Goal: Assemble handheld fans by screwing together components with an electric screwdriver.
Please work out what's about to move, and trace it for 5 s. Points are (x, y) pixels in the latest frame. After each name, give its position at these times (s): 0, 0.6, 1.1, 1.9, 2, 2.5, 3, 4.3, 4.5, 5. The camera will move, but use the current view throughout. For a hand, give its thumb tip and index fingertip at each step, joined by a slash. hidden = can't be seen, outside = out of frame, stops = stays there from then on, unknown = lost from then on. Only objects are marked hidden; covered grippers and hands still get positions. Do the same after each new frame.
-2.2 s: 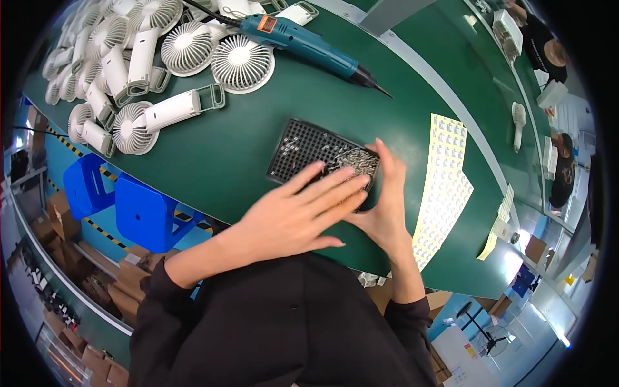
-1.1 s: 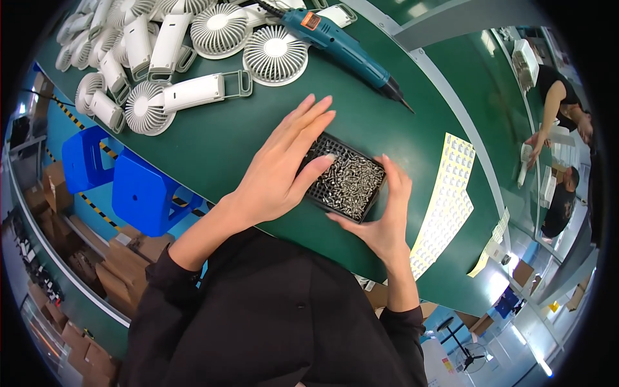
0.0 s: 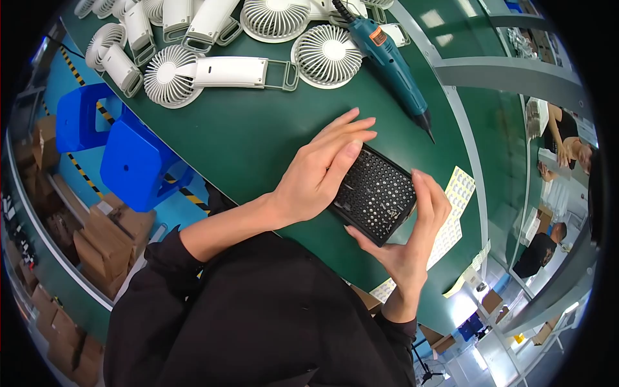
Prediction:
black perforated screw tray: (366, 191) (367, 197) (365, 192) (362, 173) (345, 170) (336, 179) (351, 179) (346, 173) (339, 172) (335, 170)
left hand: (353, 145)/(371, 135) (364, 152)/(370, 147) (362, 147)/(371, 147) (343, 167)/(330, 152) (325, 177)/(311, 163) (321, 147)/(356, 140) (328, 133)/(336, 111) (332, 234)/(365, 184) (340, 236)/(370, 183) (340, 233)/(365, 180)
right hand: (357, 223)/(416, 173) (353, 228)/(406, 187) (353, 223)/(403, 183) (345, 205)/(395, 183) (334, 221)/(368, 195) (347, 209)/(384, 157) (355, 215)/(408, 171) (351, 212)/(399, 170) (347, 211)/(394, 169) (346, 209)/(387, 166)

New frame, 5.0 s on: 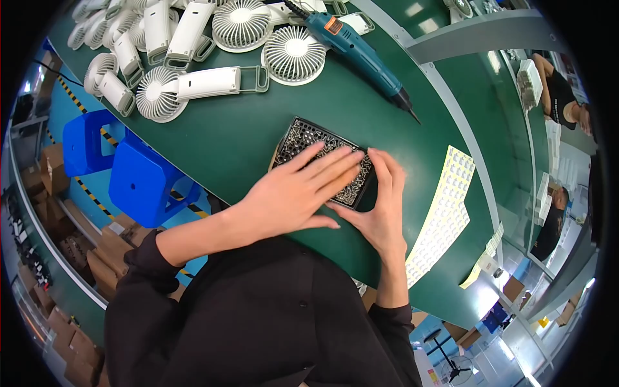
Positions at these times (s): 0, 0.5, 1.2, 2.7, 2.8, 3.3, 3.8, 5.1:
black perforated screw tray: (322, 164) (323, 161) (333, 163) (345, 164) (347, 161) (347, 166) (351, 170) (351, 163)
white handheld fan: (459, 10) (459, 10) (459, 10) (459, 10) (459, 10) (459, 10) (459, 10) (563, 153)
left hand: (335, 227)/(353, 169) (321, 221)/(336, 164) (314, 168)/(317, 111) (324, 116)/(345, 112) (323, 115)/(344, 112) (335, 126)/(342, 121) (348, 143)/(351, 131) (368, 145)/(380, 129)
right hand: (340, 203)/(372, 151) (336, 200)/(368, 148) (343, 199)/(386, 151) (343, 204)/(402, 142) (340, 203)/(401, 141) (344, 206)/(398, 150) (468, 127)/(485, 119) (504, 145)/(494, 136)

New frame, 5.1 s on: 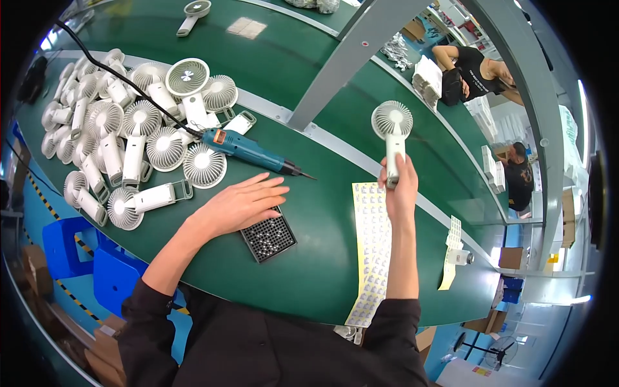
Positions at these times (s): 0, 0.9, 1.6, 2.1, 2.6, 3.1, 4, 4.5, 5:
black perforated screw tray: (265, 230) (303, 228) stops
teal electric screwdriver: (251, 152) (251, 152) (248, 149) (323, 145) (353, 200) (363, 212) (353, 217) (351, 233) (311, 240)
white handheld fan: (394, 135) (278, 208) (176, 180) (210, 196) (245, 187) (257, 170) (251, 178) stops
left hand: (276, 213)/(282, 197) (272, 194)/(246, 148) (192, 192)/(208, 182) (228, 213)/(231, 197) (263, 204)/(268, 195) (273, 187)/(277, 186) (269, 196)/(274, 190) stops
right hand: (401, 155)/(391, 153) (285, 233)/(303, 210) (253, 156)/(261, 128) (334, 133)/(323, 119) (364, 187)/(362, 163) (370, 197)/(375, 180) (348, 203)/(352, 194) (367, 220)/(365, 201) (331, 243)/(330, 211)

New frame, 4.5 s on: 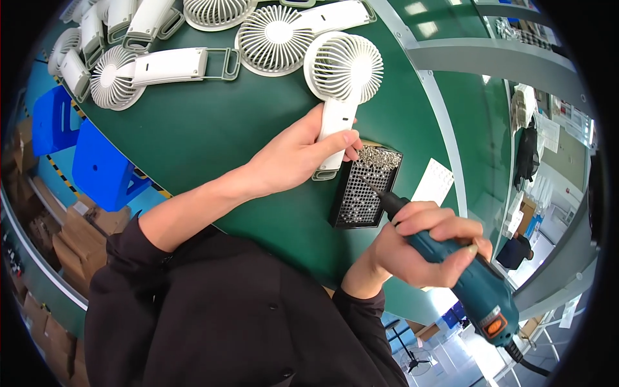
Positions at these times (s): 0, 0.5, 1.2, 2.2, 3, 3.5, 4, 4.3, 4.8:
teal electric screwdriver: (459, 268) (425, 269) (425, 273) (466, 244) (453, 254) (439, 270) (504, 318) outside outside
white handheld fan: (341, 97) (341, 97) (341, 96) (343, 97) (344, 96) (341, 97) (366, 111) (440, 203) (452, 256)
left hand: (353, 132)/(357, 123) (355, 131)/(359, 125) (355, 131)/(359, 124) (348, 127)/(351, 119) (353, 130)/(356, 118) (352, 130)/(356, 123) (360, 145)/(360, 130) (426, 217)/(417, 195) (456, 214)/(435, 202)
right hand: (472, 255)/(481, 231) (439, 274)/(462, 234) (436, 271)/(461, 236) (465, 218)/(470, 206) (451, 250)/(472, 217) (439, 250)/(455, 227) (500, 313)/(510, 274) outside/(460, 366) outside/(450, 386)

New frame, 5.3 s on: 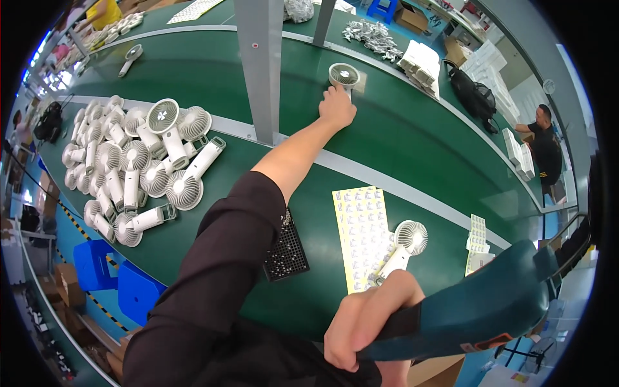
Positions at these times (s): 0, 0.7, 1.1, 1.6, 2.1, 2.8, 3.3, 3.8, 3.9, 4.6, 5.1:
teal electric screwdriver: (464, 314) (370, 260) (312, 245) (313, 240) (314, 239) (287, 260) (257, 254) (308, 250) (306, 248) (294, 244) (289, 243)
white handheld fan: (343, 85) (264, 182) (228, 205) (236, 203) stops
left hand: (359, 110)/(341, 90) (260, 198)/(273, 196) (234, 224)/(240, 208) (243, 223)/(249, 212) (246, 223)/(253, 213) stops
right hand: outside/(366, 340) (349, 238)/(366, 204) (301, 227)/(309, 209) (300, 223)/(310, 208) (298, 220)/(311, 213) (288, 245)/(293, 220) (258, 246)/(259, 221) (303, 234)/(309, 214) (302, 231)/(304, 212) (287, 226)/(294, 209) (282, 224)/(288, 214)

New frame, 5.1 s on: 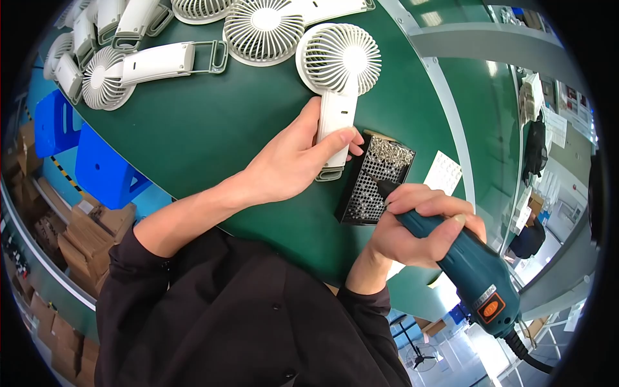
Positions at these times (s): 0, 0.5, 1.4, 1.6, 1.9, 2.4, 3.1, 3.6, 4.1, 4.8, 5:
teal electric screwdriver: (461, 255) (463, 276) (500, 301) (513, 296) (506, 307) (508, 286) (475, 257) (473, 260) (471, 281) (464, 269) (464, 269)
white handheld fan: (339, 91) (340, 92) (387, 104) (457, 181) (445, 209) hidden hidden hidden hidden hidden hidden
white handheld fan: hidden hidden hidden outside outside outside (355, 80) (343, 85) (347, 86) stops
left hand: (352, 130)/(350, 116) (353, 131)/(352, 118) (394, 152)/(388, 132) (444, 213)/(437, 193) (438, 226)/(433, 218) outside (361, 116)/(371, 101) (359, 125)/(357, 110) (363, 133)/(362, 111) (368, 132)/(361, 116) (368, 132)/(361, 116)
right hand: (463, 224)/(468, 209) (476, 273)/(494, 234) (506, 291)/(519, 250) (508, 291)/(511, 246) (513, 298)/(515, 271) (518, 261)/(516, 239) (474, 220)/(475, 212) (476, 224)/(472, 216) (487, 278)/(505, 240) (483, 262)/(501, 218) (481, 265)/(499, 219)

